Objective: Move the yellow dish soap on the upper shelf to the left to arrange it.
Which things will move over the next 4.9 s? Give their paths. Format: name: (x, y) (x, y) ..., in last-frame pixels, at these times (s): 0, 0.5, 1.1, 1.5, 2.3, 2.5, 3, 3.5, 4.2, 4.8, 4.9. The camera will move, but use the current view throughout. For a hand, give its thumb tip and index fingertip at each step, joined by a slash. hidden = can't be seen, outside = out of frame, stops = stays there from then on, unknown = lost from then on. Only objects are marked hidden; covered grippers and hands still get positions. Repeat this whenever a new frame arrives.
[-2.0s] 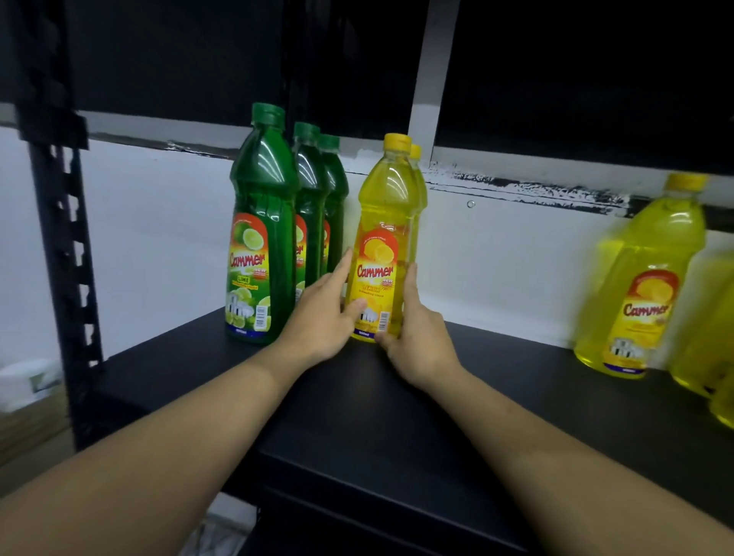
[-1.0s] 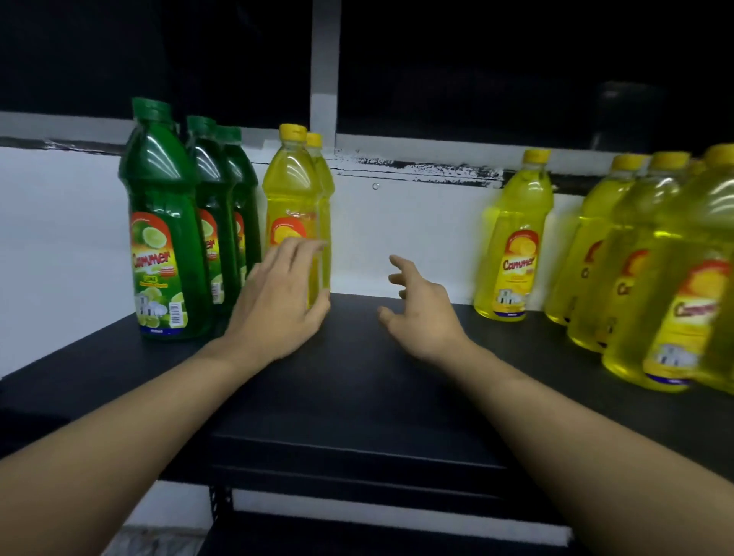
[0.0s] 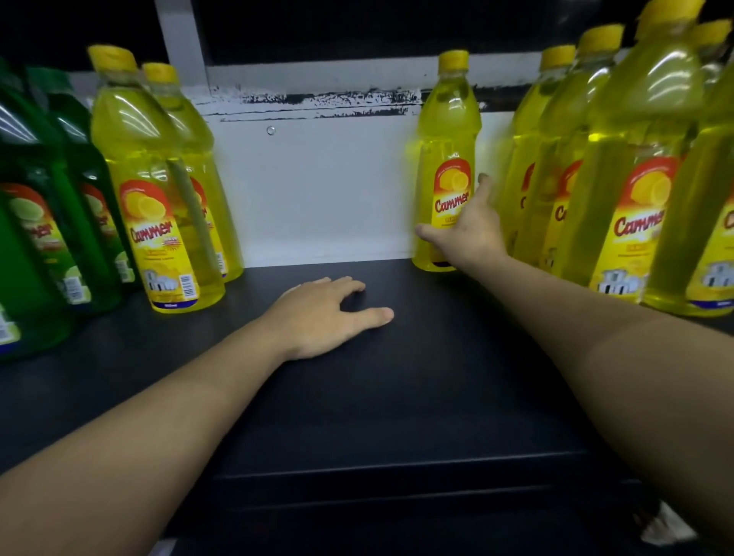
yellow dish soap bottle: (446, 166) (438, 178) (346, 200) (185, 209) (114, 203) (105, 203) (103, 202) (106, 209) stops
left hand: (389, 310)/(368, 283) (383, 288)/(361, 290) (359, 243)/(296, 155) (168, 280)/(119, 174) (102, 252)/(61, 198) (89, 258)/(60, 221) (126, 280)/(57, 225) (140, 277)/(96, 213) (503, 354)/(448, 311) stops
right hand: (417, 224)/(476, 177) (413, 245)/(455, 206) (347, 358)/(366, 252) (191, 380)/(232, 260) (126, 338)/(174, 241) (109, 332)/(173, 236) (126, 333)/(171, 239) (291, 315)/(307, 253) (583, 257)/(678, 198) (586, 268)/(644, 242) (589, 279)/(645, 244)

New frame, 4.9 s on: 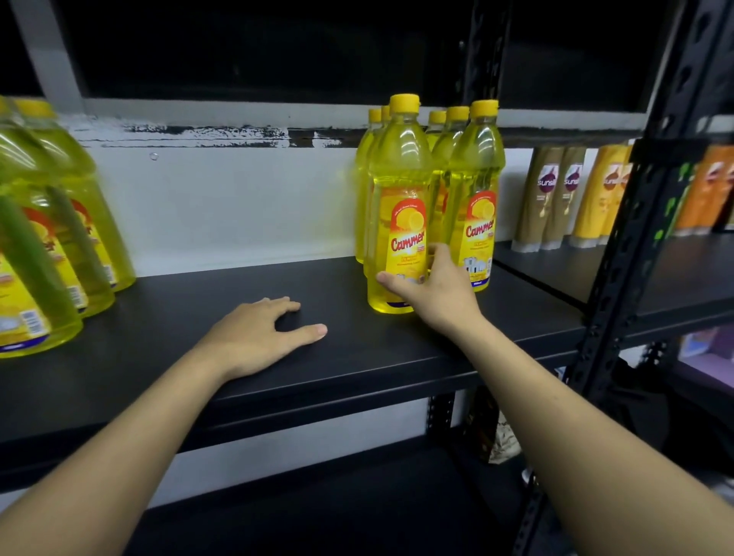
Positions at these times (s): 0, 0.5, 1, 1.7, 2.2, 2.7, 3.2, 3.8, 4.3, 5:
yellow dish soap bottle: (399, 206) (342, 217) (209, 219) (165, 205) (163, 200) (166, 198) (177, 198) stops
yellow dish soap bottle: (474, 198) (474, 198) (474, 198) (474, 198) (474, 198) (474, 198) (474, 198) (474, 198) (473, 200) (418, 217)
left hand: (325, 325)/(304, 301) (274, 337)/(264, 311) (201, 349)/(180, 320) (202, 349)/(181, 322) (204, 348)/(182, 317) (204, 348)/(182, 319) (205, 348)/(182, 324) (342, 319)/(320, 302) (341, 321)/(320, 303) (327, 302)/(320, 273)
right hand: (380, 272)/(423, 248) (334, 300)/(371, 249) (220, 304)/(260, 261) (171, 277)/(217, 245) (164, 273)/(211, 240) (164, 275)/(209, 232) (224, 290)/(254, 228) (442, 237)/(477, 205) (440, 250)/(485, 225) (415, 295)/(423, 237)

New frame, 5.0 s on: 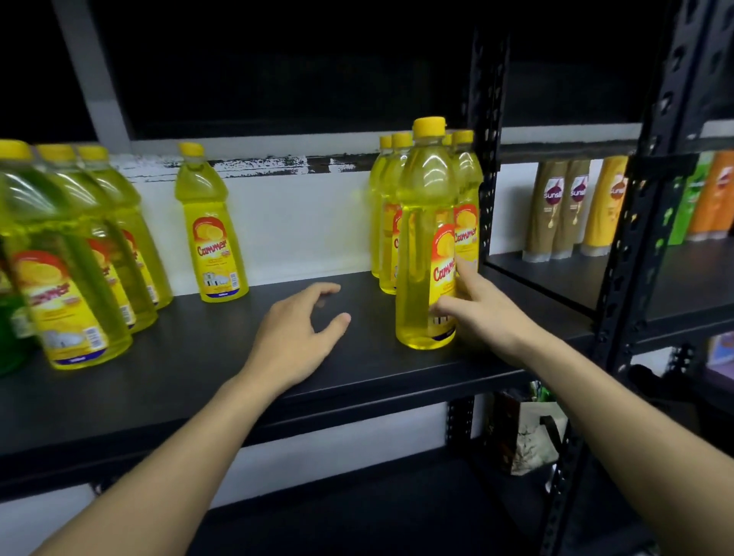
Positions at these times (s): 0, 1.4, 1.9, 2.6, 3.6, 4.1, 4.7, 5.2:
yellow dish soap bottle: (428, 235) (197, 240) (197, 234) stops
yellow dish soap bottle: (391, 216) (391, 216) (391, 216) (391, 216) (391, 216) (391, 216) (401, 215) (381, 230)
left hand: (348, 315)/(341, 289) (189, 300)/(164, 259) (196, 290)/(174, 260) (199, 295)/(174, 266) (282, 307)/(271, 288) (337, 315)/(327, 304) (339, 315)/(328, 304) (312, 289)/(308, 268)
right hand: (427, 307)/(434, 253) (203, 303)/(225, 284) (211, 303)/(233, 274) (216, 303)/(234, 278) (369, 250)/(373, 242) (381, 262)/(424, 236) (383, 275)/(417, 244) (370, 315)/(400, 265)

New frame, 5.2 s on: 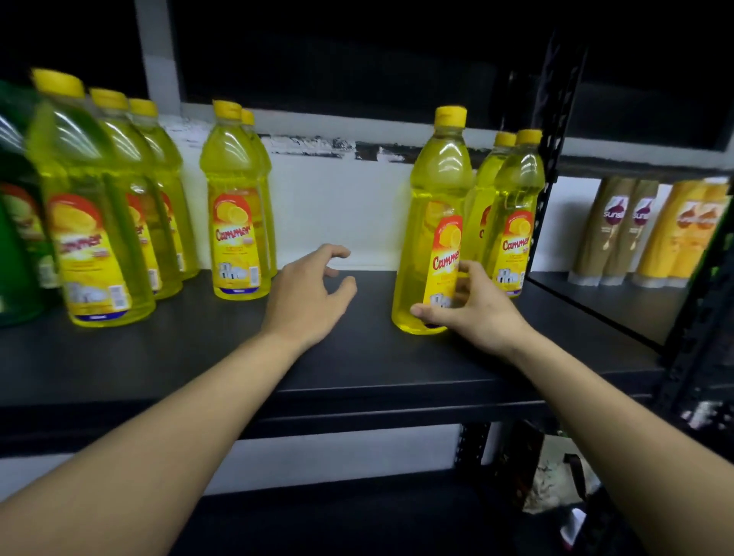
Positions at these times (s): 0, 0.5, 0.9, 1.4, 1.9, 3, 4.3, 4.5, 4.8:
yellow dish soap bottle: (435, 224) (366, 230) (270, 225) (215, 214) stops
left hand: (352, 277)/(350, 255) (349, 299)/(335, 258) (273, 283)/(228, 245) (213, 264)/(181, 222) (221, 287)/(186, 232) (209, 288)/(190, 244) (276, 282)/(278, 259) (359, 312)/(353, 291) (365, 315)/(351, 302)
right hand: (412, 313)/(447, 265) (367, 345)/(385, 289) (273, 347)/(319, 308) (205, 313)/(253, 278) (226, 307)/(260, 271) (225, 302)/(253, 262) (313, 290)/(326, 281) (394, 281)/(403, 273) (409, 255)/(437, 240)

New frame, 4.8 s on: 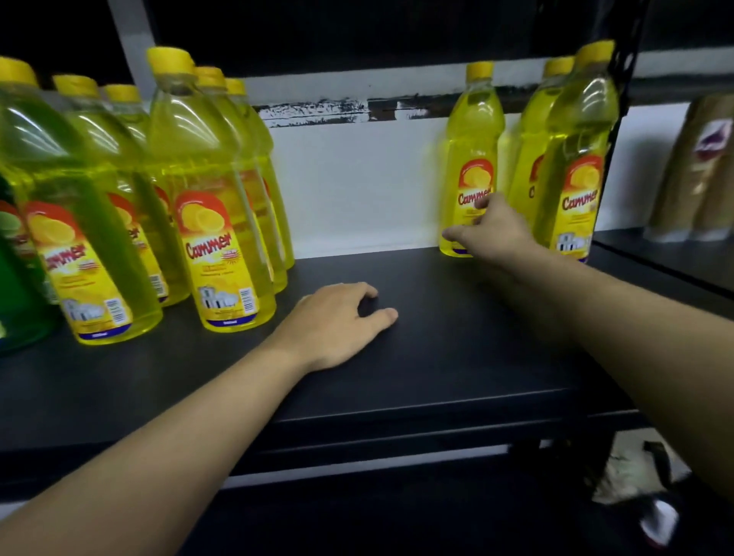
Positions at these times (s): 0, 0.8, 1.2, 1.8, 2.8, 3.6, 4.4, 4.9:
yellow dish soap bottle: (471, 161) (458, 164) (389, 178) (346, 176) stops
yellow dish soap bottle: (577, 158) (577, 158) (577, 158) (577, 158) (577, 158) (575, 163) (529, 180) (371, 200)
left hand: (393, 307)/(376, 290) (395, 309)/(378, 292) (369, 324)/(356, 309) (372, 332)/(355, 304) (379, 335)/(353, 297) (382, 337)/(358, 300) (377, 334)/(354, 297) (358, 295)/(326, 245)
right hand: (442, 227)/(476, 206) (435, 226)/(481, 195) (369, 249)/(411, 207) (328, 241)/(368, 206) (501, 199)/(524, 173) (532, 221)/(587, 198) (492, 262)/(528, 219) (398, 272)/(383, 253)

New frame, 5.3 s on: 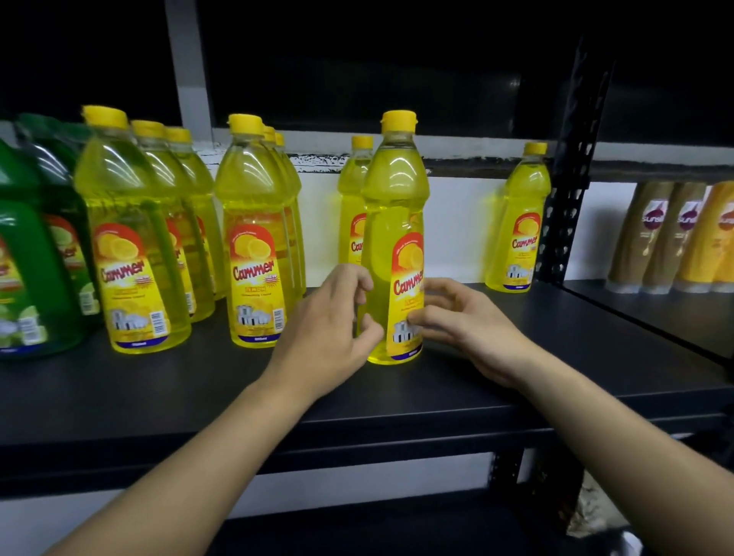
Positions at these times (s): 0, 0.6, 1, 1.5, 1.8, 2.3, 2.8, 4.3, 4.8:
yellow dish soap bottle: (392, 241) (365, 231) (366, 229) (366, 227) (365, 226) (361, 217) stops
yellow dish soap bottle: (520, 220) (520, 220) (520, 220) (520, 220) (520, 220) (520, 220) (521, 217) (448, 235) (397, 239)
left hand: (371, 318)/(366, 288) (351, 240)/(340, 250) (358, 283)/(340, 259) (361, 282)/(341, 251) (363, 286)/(341, 259) (428, 326)/(422, 323) (433, 335)/(436, 320) (407, 287)/(403, 278) (370, 295)/(363, 285)
right hand: (410, 321)/(408, 294) (360, 292)/(394, 271) (373, 293)/(388, 274) (376, 286)/(377, 270) (377, 287)/(376, 274) (515, 273)/(509, 262) (492, 257)/(528, 254) (426, 310)/(449, 291) (391, 336)/(394, 306)

